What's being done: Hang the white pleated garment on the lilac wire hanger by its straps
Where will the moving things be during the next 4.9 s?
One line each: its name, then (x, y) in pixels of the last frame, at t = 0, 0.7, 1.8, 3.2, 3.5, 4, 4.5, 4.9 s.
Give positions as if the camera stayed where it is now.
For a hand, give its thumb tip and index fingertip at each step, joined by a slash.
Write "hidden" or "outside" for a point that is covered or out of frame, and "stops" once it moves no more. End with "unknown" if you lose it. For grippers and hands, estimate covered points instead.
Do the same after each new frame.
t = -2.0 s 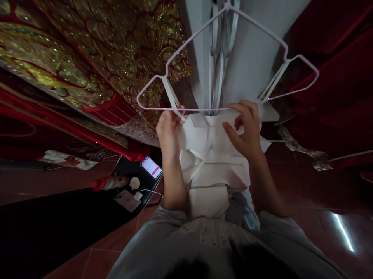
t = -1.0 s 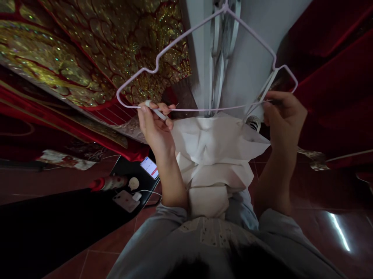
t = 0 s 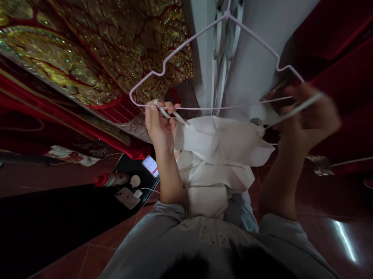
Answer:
lilac wire hanger: (223, 68) (230, 70) (227, 69) (217, 68) (219, 68) (227, 69) stops
left hand: (151, 98)/(161, 108) (168, 90)/(159, 80) (149, 97)/(159, 111) (160, 97)/(174, 109) (161, 98)/(173, 109) (159, 110)/(164, 107) (161, 73)/(159, 84) (153, 97)/(167, 109)
right hand: (281, 107)/(299, 86) (239, 125)/(248, 107) (279, 97)/(268, 86) (241, 113)/(239, 117) (297, 86)/(327, 58) (240, 115)/(242, 105) (237, 119)/(242, 107) (249, 118)/(260, 103)

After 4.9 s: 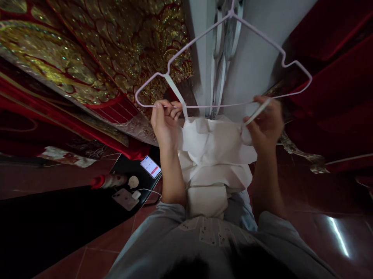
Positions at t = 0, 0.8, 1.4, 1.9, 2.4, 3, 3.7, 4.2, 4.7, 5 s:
left hand: (153, 96)/(166, 108) (157, 96)/(169, 111) (105, 101)/(121, 90) (161, 100)/(169, 109) (165, 104)/(170, 112) (169, 108)/(171, 108) (153, 84)/(146, 81) (161, 95)/(170, 110) (165, 99)/(172, 112) (170, 105)/(173, 110)
right hand: (249, 117)/(259, 102) (239, 117)/(239, 102) (225, 125)/(226, 109) (247, 118)/(255, 114) (280, 93)/(293, 68) (240, 119)/(248, 103) (238, 121)/(246, 106) (286, 99)/(318, 78) (276, 89)/(292, 66) (218, 133)/(221, 110)

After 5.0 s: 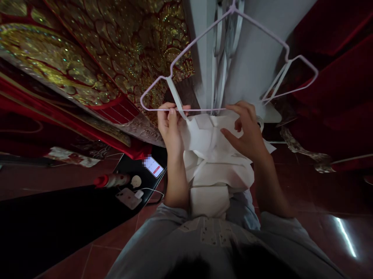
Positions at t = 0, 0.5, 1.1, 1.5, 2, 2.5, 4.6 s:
lilac wire hanger: (230, 67) (233, 67) (228, 66) (231, 66) (230, 66) (239, 66) (234, 65)
left hand: (170, 104)/(173, 110) (113, 91)/(126, 84) (156, 103)/(161, 108) (154, 102)/(159, 110) (154, 101)/(159, 109) (156, 99)/(161, 109) (159, 100)/(170, 111)
right hand: (219, 133)/(222, 109) (225, 126)/(227, 107) unknown

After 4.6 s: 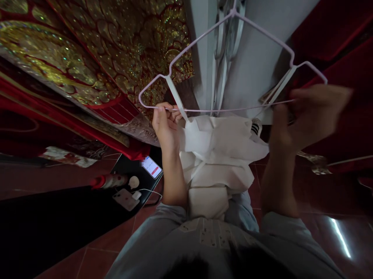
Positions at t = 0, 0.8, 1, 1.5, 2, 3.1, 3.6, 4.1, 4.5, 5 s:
lilac wire hanger: (233, 68) (226, 69) (224, 69) (228, 69) (231, 70) (231, 70) (228, 69) (235, 69) (237, 68) (228, 69)
left hand: (159, 101)/(170, 112) (141, 108)/(147, 100) (160, 105)/(172, 110) (161, 102)/(171, 115) (169, 104)/(179, 113) (142, 89)/(154, 92) (162, 107)/(171, 114) (169, 108)/(177, 115) (190, 117)/(193, 119) (139, 106)/(129, 93)
right hand: (268, 107)/(270, 91) (225, 127)/(225, 109) (234, 126)/(237, 105) (285, 85)/(295, 64) (251, 114)/(253, 100) (233, 127)/(248, 100) (282, 85)/(299, 70) (283, 88)/(293, 68) (226, 127)/(229, 110) (225, 125)/(226, 109)

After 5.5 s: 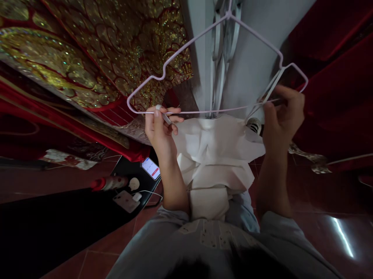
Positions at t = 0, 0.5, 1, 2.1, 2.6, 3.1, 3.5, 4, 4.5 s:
lilac wire hanger: (221, 71) (225, 71) (228, 69) (230, 71) (224, 69) (226, 70) stops
left hand: (156, 106)/(165, 113) (161, 106)/(167, 115) (161, 107)/(169, 114) (155, 85)/(151, 83) (158, 106)/(174, 111) (159, 106)/(175, 114) (158, 104)/(175, 114) (163, 106)/(177, 115) (163, 108)/(177, 116)
right hand: (231, 114)/(237, 88) (298, 85)/(320, 58) (310, 93)/(349, 71) (227, 127)/(243, 98) (234, 118)/(250, 95) (261, 94)/(284, 76) (265, 93)/(290, 59) (232, 122)/(230, 119) (277, 111)/(286, 98)

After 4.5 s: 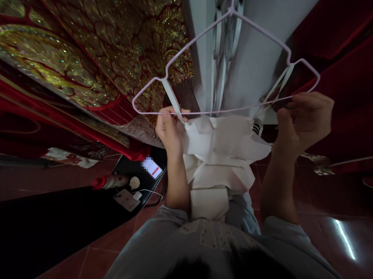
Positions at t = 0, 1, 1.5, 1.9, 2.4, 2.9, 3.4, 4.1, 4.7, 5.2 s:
lilac wire hanger: (228, 70) (226, 68) (222, 67) (215, 69) (221, 69) (236, 70) (232, 69) (226, 69) (227, 69) (224, 69)
white pleated garment with straps: (218, 158) (214, 159) (210, 159) (212, 160) (214, 160) (212, 161) (212, 161) (213, 158) (214, 159) (210, 157)
left hand: (163, 107)/(178, 115) (173, 110)/(182, 115) (118, 106)/(124, 98) (159, 93)/(169, 103) (167, 96)/(175, 107) (152, 114)/(144, 105) (164, 86)/(157, 91) (149, 94)/(159, 105) (156, 97)/(164, 106) (111, 87)/(130, 80)
right hand: (281, 111)/(290, 98) (236, 116)/(238, 107) (237, 117)/(235, 106) (266, 106)/(263, 87) (369, 107)/(352, 86) (246, 114)/(256, 114) (240, 118)/(249, 124) (268, 86)/(272, 79) (235, 126)/(234, 107) (222, 127)/(222, 111)

